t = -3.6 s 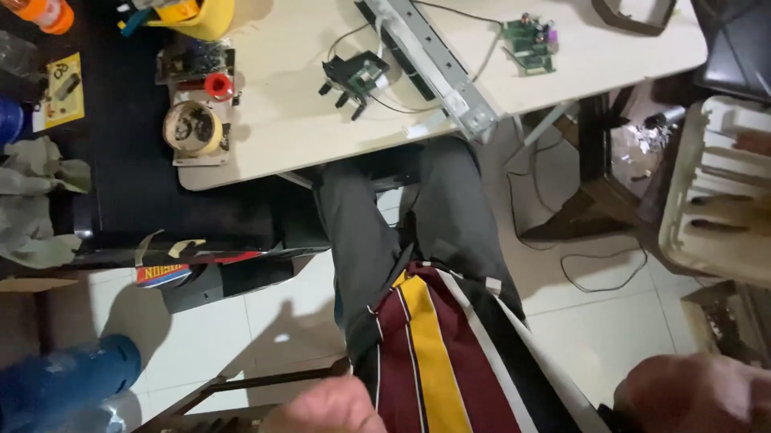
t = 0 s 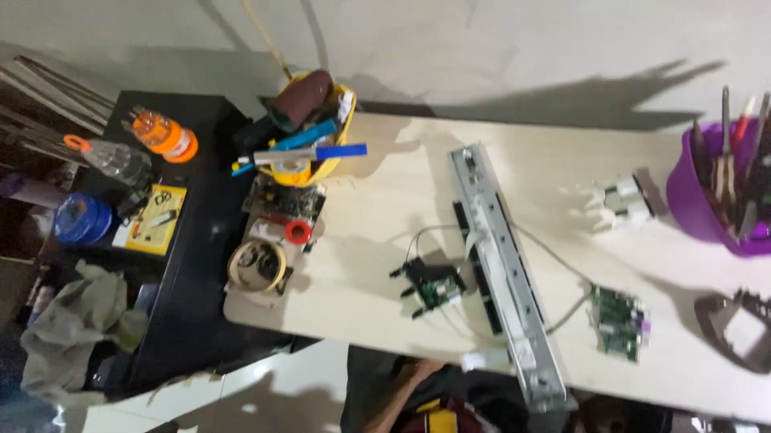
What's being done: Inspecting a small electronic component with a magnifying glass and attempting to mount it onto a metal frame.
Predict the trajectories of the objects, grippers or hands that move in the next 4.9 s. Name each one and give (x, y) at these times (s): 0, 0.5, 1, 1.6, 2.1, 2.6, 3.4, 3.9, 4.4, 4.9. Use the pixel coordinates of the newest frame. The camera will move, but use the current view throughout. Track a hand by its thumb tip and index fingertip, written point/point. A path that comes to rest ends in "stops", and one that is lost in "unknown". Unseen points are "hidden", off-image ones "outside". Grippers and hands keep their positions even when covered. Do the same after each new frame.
left hand: (456, 334)/(453, 341) (427, 370)/(418, 384) (435, 321)/(394, 252) (421, 310)/(401, 268) (423, 312)/(400, 267) (425, 313)/(402, 270) (421, 307)/(406, 285) (424, 311)/(411, 292) (417, 309)/(405, 296) (425, 309)/(394, 270)

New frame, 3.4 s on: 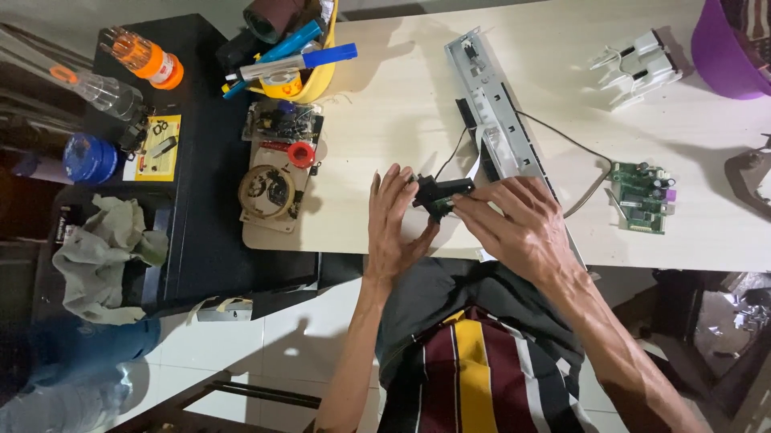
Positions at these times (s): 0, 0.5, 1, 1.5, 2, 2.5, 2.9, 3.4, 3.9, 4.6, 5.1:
black plastic component with small green circuit board: (441, 195) (443, 197) (441, 196) (438, 188) (436, 188) (431, 186) (430, 185) (430, 182) (433, 180) (434, 174) (434, 174)
grey-green cloth rag: (102, 255) (102, 255) (102, 255) (102, 255) (102, 255) (102, 255) (102, 255) (102, 255) (102, 255) (102, 255) (151, 269)
left hand: (437, 210)/(419, 181) (441, 213)/(425, 187) (433, 210)/(419, 190) (442, 209)/(404, 167) (443, 211)/(404, 169) (445, 211)/(395, 162) (445, 210)/(396, 161) (445, 207)/(392, 158) (444, 210)/(397, 157) (107, 244)/(27, 246) (158, 289)/(109, 284)
right hand: (461, 207)/(457, 202) (465, 207)/(461, 200) (467, 207)/(473, 197) (465, 214)/(469, 195) (454, 210)/(450, 197) (452, 214)/(452, 197) (449, 218)/(443, 197) (487, 220)/(475, 186) (500, 225)/(462, 184) (463, 233)/(417, 218) (457, 234)/(408, 230)

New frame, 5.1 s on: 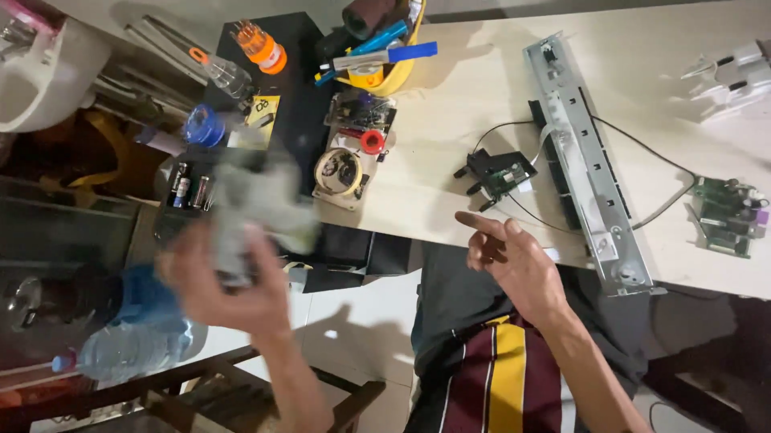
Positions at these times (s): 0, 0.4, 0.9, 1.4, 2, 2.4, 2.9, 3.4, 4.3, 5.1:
grey-green cloth rag: (255, 210) (475, 233) (466, 223) (491, 203) (483, 200) (489, 195) (491, 194) (489, 193) (489, 194) (488, 202)
left hand: (259, 226)/(225, 216) (458, 237)/(455, 219) (448, 222)/(440, 214) (482, 201)/(469, 183) (484, 192)/(475, 180) (499, 206)/(473, 150) (509, 208)/(474, 148) (512, 207)/(470, 152) (505, 201)/(468, 149) (505, 210)/(483, 177)
right hand: (518, 224)/(469, 217) (492, 245)/(475, 264) (479, 235)/(488, 252) (518, 181)/(531, 178) (494, 184)/(508, 173) (503, 181)/(510, 169) (507, 181)/(507, 176) (504, 184)/(510, 186) (504, 195)/(506, 185) (512, 206)/(513, 205)

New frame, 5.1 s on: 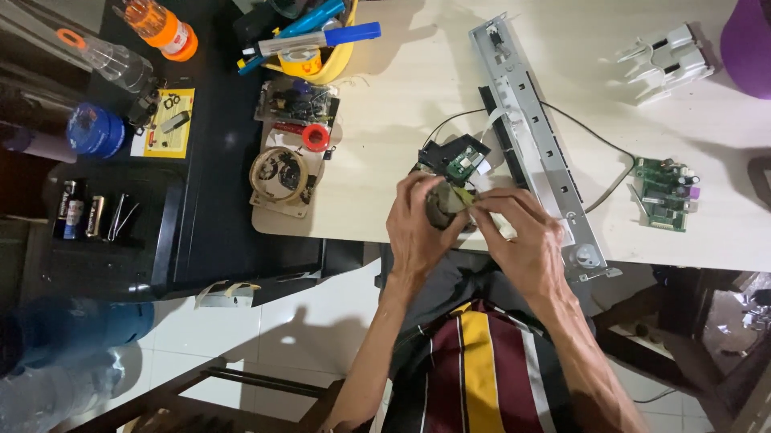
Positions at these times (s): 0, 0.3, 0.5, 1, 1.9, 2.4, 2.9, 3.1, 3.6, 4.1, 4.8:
grey-green cloth rag: (447, 202) (452, 205) (448, 209) (417, 209) (94, 230) hidden hidden hidden hidden (87, 225) (87, 225)
tiny black clip piece: hidden hidden (484, 201) (491, 201) (599, 204) (667, 206) outside outside outside outside outside
left hand: (464, 208)/(439, 176) (458, 211)/(452, 209) (454, 210)/(449, 216) (386, 206)/(395, 200) (59, 244)/(68, 211) unknown
right hand: (473, 206)/(474, 205) (478, 214)/(484, 210) (477, 225)/(483, 224) (511, 212)/(511, 208) (493, 203)/(489, 203) (672, 217)/(690, 198) outside outside outside (508, 201)/(509, 197) (468, 186)/(477, 180)

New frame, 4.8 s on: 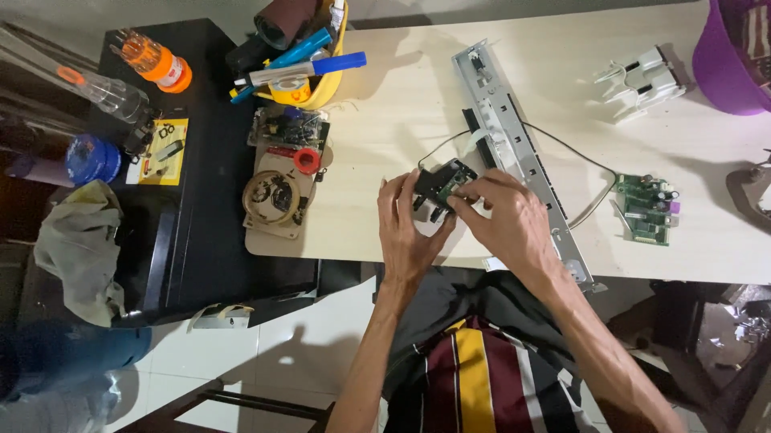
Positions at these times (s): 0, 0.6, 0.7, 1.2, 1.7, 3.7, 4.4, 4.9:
black plastic component with small green circuit board: (443, 185) (447, 192) (449, 193) stops
black magnifying glass: outside outside outside outside outside hidden (495, 255) (487, 256)
left hand: (451, 208)/(417, 168) (437, 208)/(424, 192) (439, 210)/(427, 194) (436, 204)/(437, 196) (451, 225)/(426, 189) (467, 210)/(433, 172) (429, 199)/(430, 176) (423, 199)/(428, 177)
right hand: (450, 202)/(459, 196) (456, 218)/(460, 210) (461, 214)/(462, 207) (464, 221)/(471, 212) (471, 219)/(473, 210) unknown

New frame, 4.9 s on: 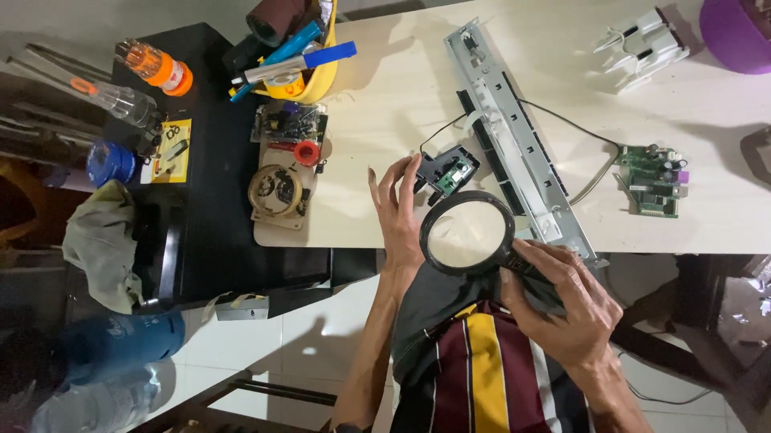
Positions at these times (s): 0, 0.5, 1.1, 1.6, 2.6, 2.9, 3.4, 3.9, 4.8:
left hand: (417, 184)/(417, 160) (421, 186)/(418, 162) (426, 192)/(422, 164) (454, 210)/(425, 165) (433, 192)/(419, 159) (413, 193)/(416, 158) (431, 187)/(417, 158) (433, 186)/(419, 159) (427, 189)/(417, 157)

